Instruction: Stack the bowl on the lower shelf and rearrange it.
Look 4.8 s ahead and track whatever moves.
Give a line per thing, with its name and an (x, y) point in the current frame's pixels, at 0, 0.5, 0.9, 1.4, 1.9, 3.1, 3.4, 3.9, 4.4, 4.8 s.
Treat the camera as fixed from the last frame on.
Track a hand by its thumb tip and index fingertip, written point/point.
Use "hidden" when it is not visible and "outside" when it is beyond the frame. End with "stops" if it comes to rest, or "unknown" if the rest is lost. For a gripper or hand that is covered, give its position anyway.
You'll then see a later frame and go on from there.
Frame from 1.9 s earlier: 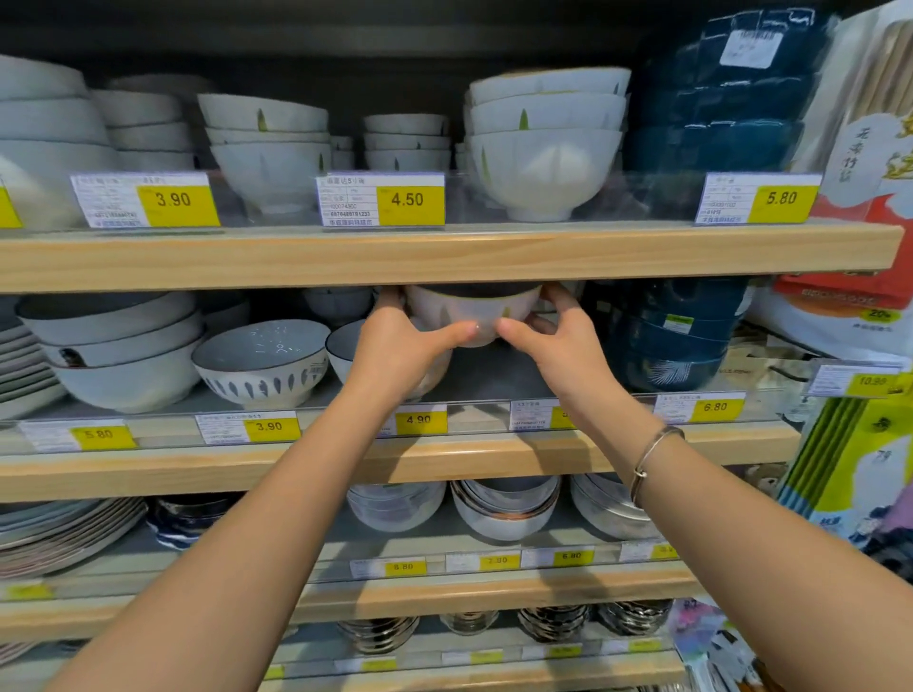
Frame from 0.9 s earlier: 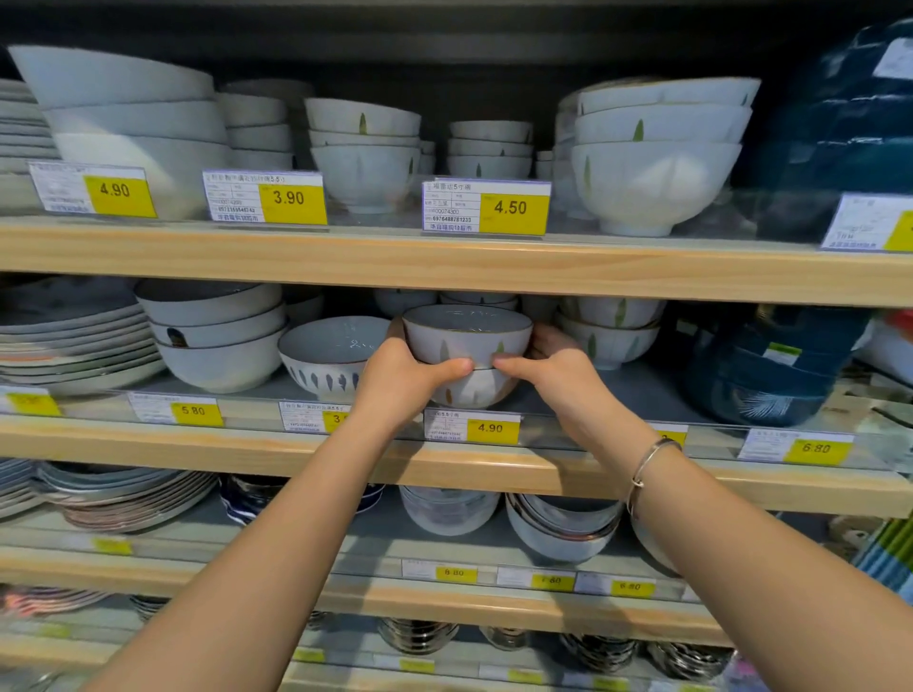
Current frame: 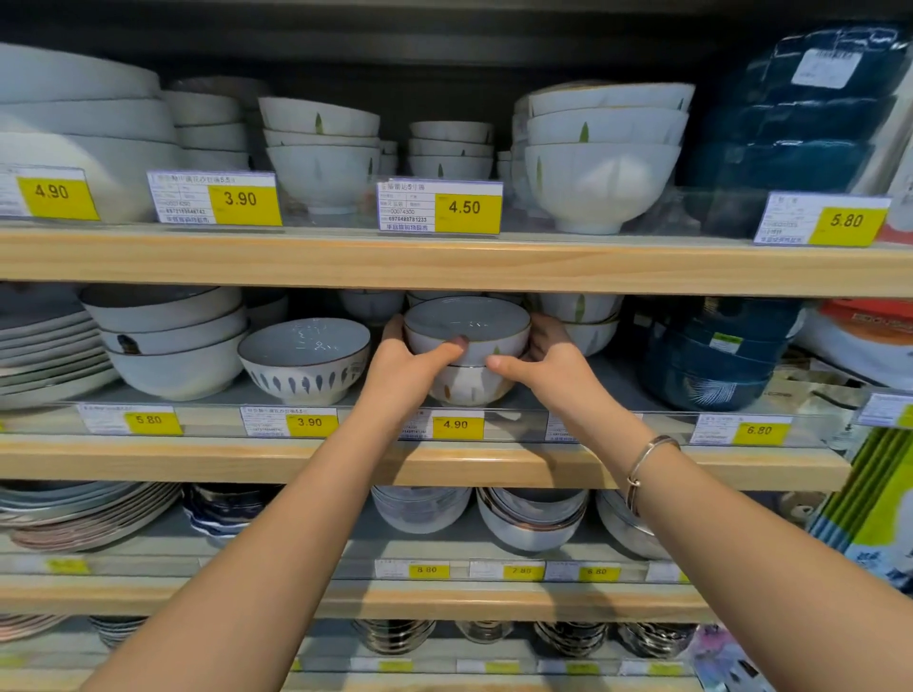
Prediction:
white bowl with green leaves and yellow rim: (468, 330) (453, 346) (453, 346) (453, 346) (453, 346) (453, 346) (453, 346) (453, 346) (453, 346) (471, 355)
white bowl with blue petals and orange rim: (304, 361) (313, 360) (309, 357) (304, 332) (339, 328) (470, 327) stops
left hand: (462, 337)/(430, 312) (288, 339)/(253, 336) (267, 352)/(262, 383) (278, 361)/(272, 340) (312, 353)/(314, 331) (420, 313)/(424, 307) (423, 323)/(428, 304) (447, 346)/(424, 291) (453, 351)/(419, 287) (465, 367)/(435, 302)
right hand: (479, 360)/(503, 322) (329, 364)/(340, 348) (301, 377)/(324, 361) (328, 367)/(347, 349) (439, 365)/(443, 354) (464, 352)/(525, 311) (472, 352)/(514, 323) (476, 352)/(509, 337) (485, 352)/(518, 311) (483, 367)/(493, 338)

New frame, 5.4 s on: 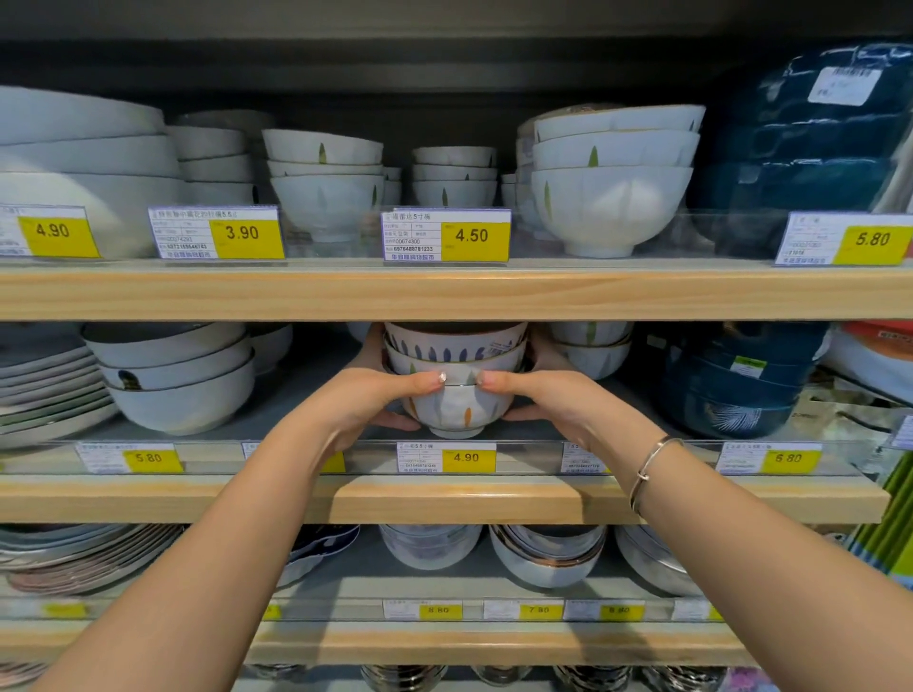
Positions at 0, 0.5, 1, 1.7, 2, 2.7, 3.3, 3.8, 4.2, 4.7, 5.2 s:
white bowl with green leaves and yellow rim: (456, 375) (417, 365) (385, 390) (348, 433) (362, 420) (412, 368) (381, 384) (393, 388) (413, 386) stops
white bowl with blue petals and orange rim: (456, 344) (421, 335) (395, 345) (365, 365) (375, 359) (429, 343) (416, 356) (403, 350) (413, 349) stops
white bowl with orange leaves and dark rim: (456, 408) (421, 404) (394, 418) (365, 442) (376, 433) (406, 399) (360, 406) (389, 416) (418, 414) stops
left hand: (450, 376)/(418, 317) (411, 361)/(397, 349) (391, 371)/(363, 324) (317, 383)/(328, 339) (322, 349)/(332, 341) (343, 365)/(361, 349) (326, 342)/(342, 331) (336, 322)/(371, 328) (354, 348)/(398, 340) (408, 373)/(376, 332) (407, 378)/(374, 325)
right hand: (471, 376)/(486, 347) (441, 362)/(458, 335) (413, 384)/(427, 349) (389, 359)/(382, 346) (420, 340)/(397, 325) (478, 314)/(436, 320) (439, 376)/(415, 367) (444, 354)/(431, 363) (461, 325)/(454, 337) (429, 384)/(440, 331) (425, 373)/(447, 320)

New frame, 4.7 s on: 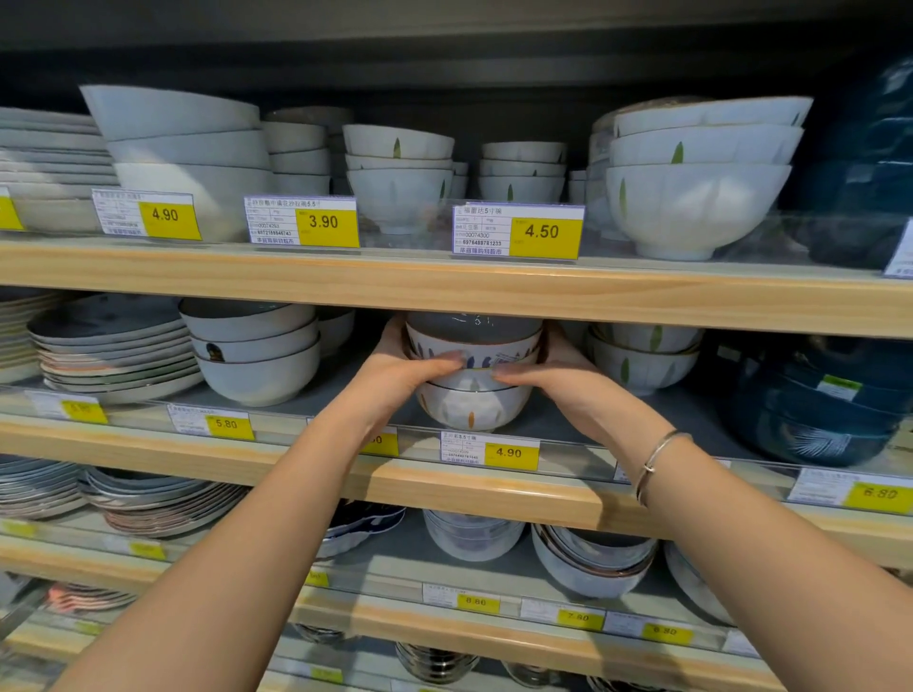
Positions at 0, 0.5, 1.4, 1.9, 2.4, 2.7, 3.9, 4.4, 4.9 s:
white bowl with green leaves and yellow rim: (474, 380) (473, 379) (511, 357) stops
white bowl with blue petals and orange rim: (474, 341) (473, 341) (511, 343) (509, 342) (482, 338) (480, 336) (266, 373) (253, 350) (377, 111)
white bowl with orange leaves and dark rim: (472, 408) (474, 408) (512, 400) stops
left hand: (466, 365)/(435, 323) (464, 370)/(435, 316) (504, 364)/(474, 308) (512, 370)/(469, 312) (457, 322)/(447, 297) (436, 304)/(462, 301) (153, 347)/(206, 324) (78, 291)/(142, 266) (312, 49)/(305, 73)
right hand: (484, 378)/(499, 326) (482, 367)/(507, 315) (521, 359)/(533, 321) (516, 369)/(531, 328) (472, 339)/(493, 321) (473, 329)/(506, 314) (244, 442)/(355, 324) (223, 421)/(324, 305) (370, 149)/(497, 42)

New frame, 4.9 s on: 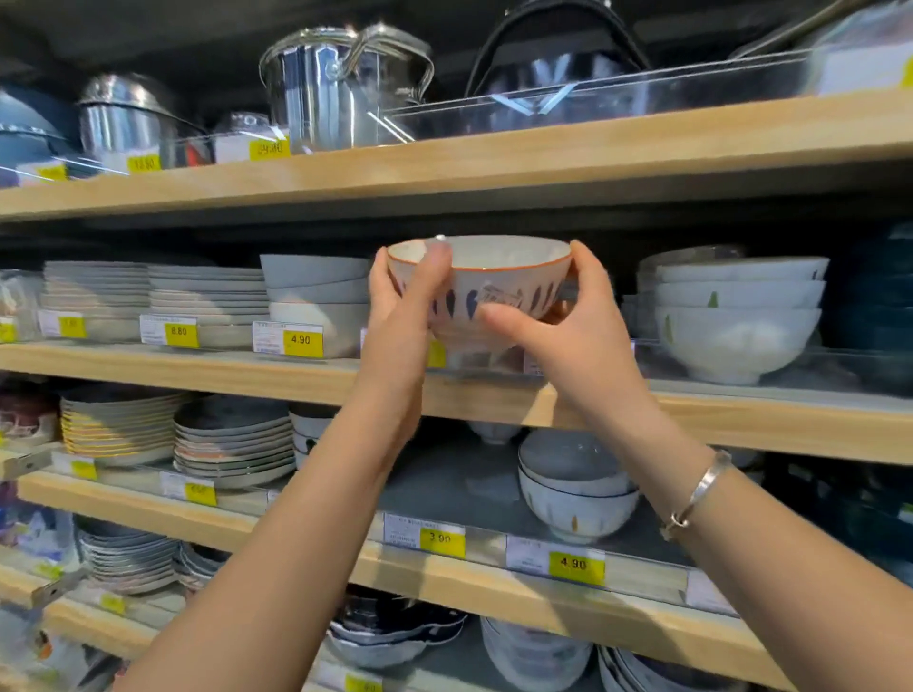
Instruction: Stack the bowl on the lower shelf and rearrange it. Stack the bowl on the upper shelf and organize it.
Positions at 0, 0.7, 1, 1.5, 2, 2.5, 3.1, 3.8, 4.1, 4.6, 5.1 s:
white bowl with green leaves and yellow rim: (576, 464) (576, 464) (576, 464) (576, 464) (579, 465) (543, 453) (439, 470) (413, 324) (487, 242) (462, 224) (443, 218)
white bowl with blue petals and orange rim: (479, 287) (562, 312) (563, 318) (534, 292) stops
white bowl with orange leaves and dark rim: (576, 509) (576, 509) (576, 509) (576, 509) (578, 510) (539, 494) (427, 530) (412, 410) (496, 318) (470, 279) (441, 260)
left hand: (444, 259)/(425, 255) (567, 318)/(517, 310) (566, 316)/(517, 309) (554, 500)/(562, 524) (555, 475)/(558, 475) (510, 454)/(516, 458) (408, 442)/(419, 476) (401, 368)/(354, 276) (443, 227)/(409, 211) (414, 232)/(428, 223) (400, 219)/(431, 241)
right hand: (474, 313)/(562, 233) (557, 309)/(601, 299) (563, 306)/(606, 296) (580, 494)/(592, 517) (598, 456)/(601, 464) (589, 422)/(557, 436) (486, 472)/(445, 481) (498, 306)/(463, 321) (566, 222)/(534, 241) (521, 205)/(508, 225) (464, 213)/(467, 237)

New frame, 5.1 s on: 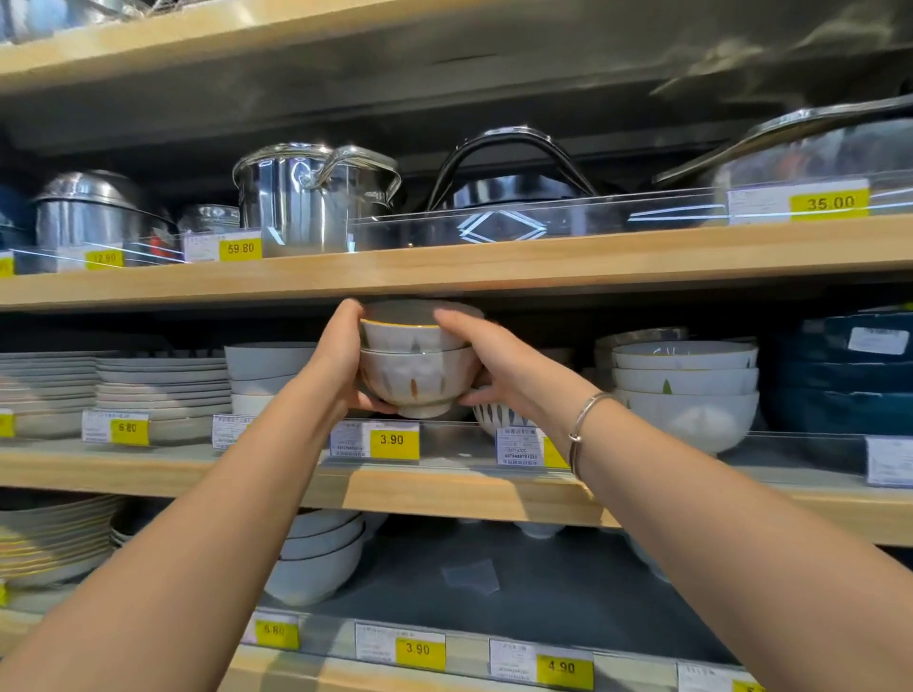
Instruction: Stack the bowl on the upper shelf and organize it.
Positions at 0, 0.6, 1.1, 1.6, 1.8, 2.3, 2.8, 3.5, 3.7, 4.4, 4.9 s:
white bowl with green leaves and yellow rim: (417, 328) (399, 359) (426, 339) (520, 351) (532, 365) (512, 380) (547, 382) (547, 382) (556, 374) (544, 370) (535, 385)
white bowl with blue petals and orange rim: (502, 417) (502, 417) (502, 417) (502, 417) (502, 417) (502, 417) (502, 417) (502, 417) (492, 410) (506, 406) (536, 408)
white bowl with orange leaves and dark rim: (418, 380) (390, 400) (386, 399) (386, 399) (386, 399) (386, 399) (372, 410) (384, 352) (414, 349) (444, 355) (497, 340)
left hand: (371, 314)/(401, 334) (364, 341)/(380, 369) (379, 305)/(387, 321) (468, 328)/(467, 336) (478, 351)/(477, 362) (480, 345)/(471, 351) (393, 407)/(371, 412) (391, 361)/(380, 359) (414, 359)/(400, 345) (433, 362)/(421, 348) (484, 345)/(469, 325)
right hand: (434, 313)/(436, 331) (402, 371)/(431, 368) (415, 326)/(457, 321) (504, 351)/(541, 342) (518, 369)/(564, 359) (512, 371)/(542, 370) (405, 393)/(426, 396) (430, 381)/(463, 359) (494, 397)/(487, 376) (502, 399)/(510, 400) (495, 353)/(538, 321)

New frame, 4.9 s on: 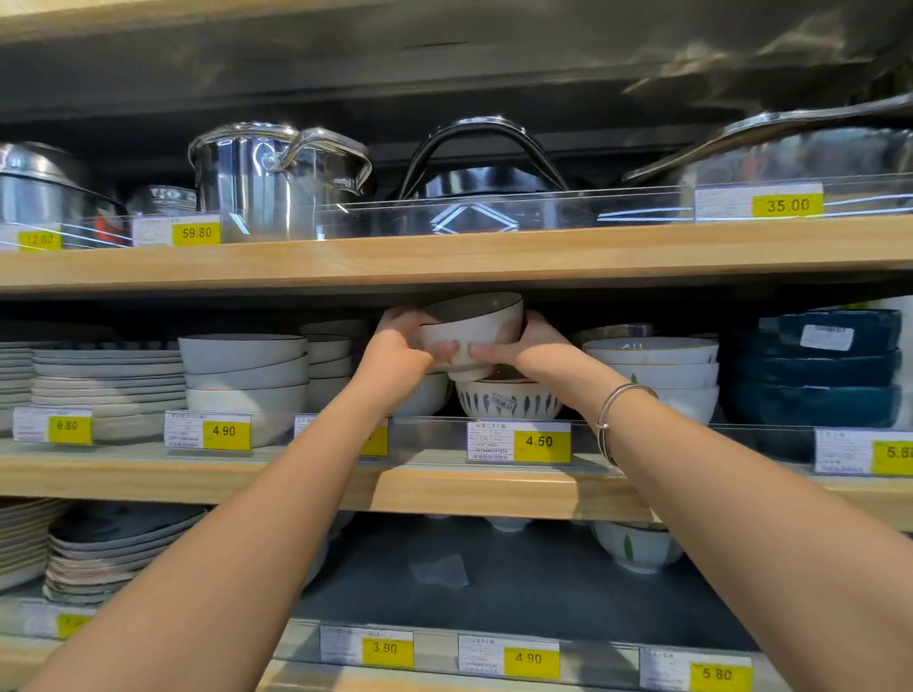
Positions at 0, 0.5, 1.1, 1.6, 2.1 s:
white bowl with orange leaves and dark rim: (469, 332) (509, 341) (505, 359) stops
left hand: (456, 339)/(440, 319) (494, 336)/(468, 323) (497, 379)/(464, 342) (491, 361)/(466, 335) (485, 369)/(462, 338)
right hand: (467, 347)/(510, 316) (501, 349)/(544, 329) (494, 368)/(555, 336) (497, 362)/(536, 340) (500, 353)/(533, 342)

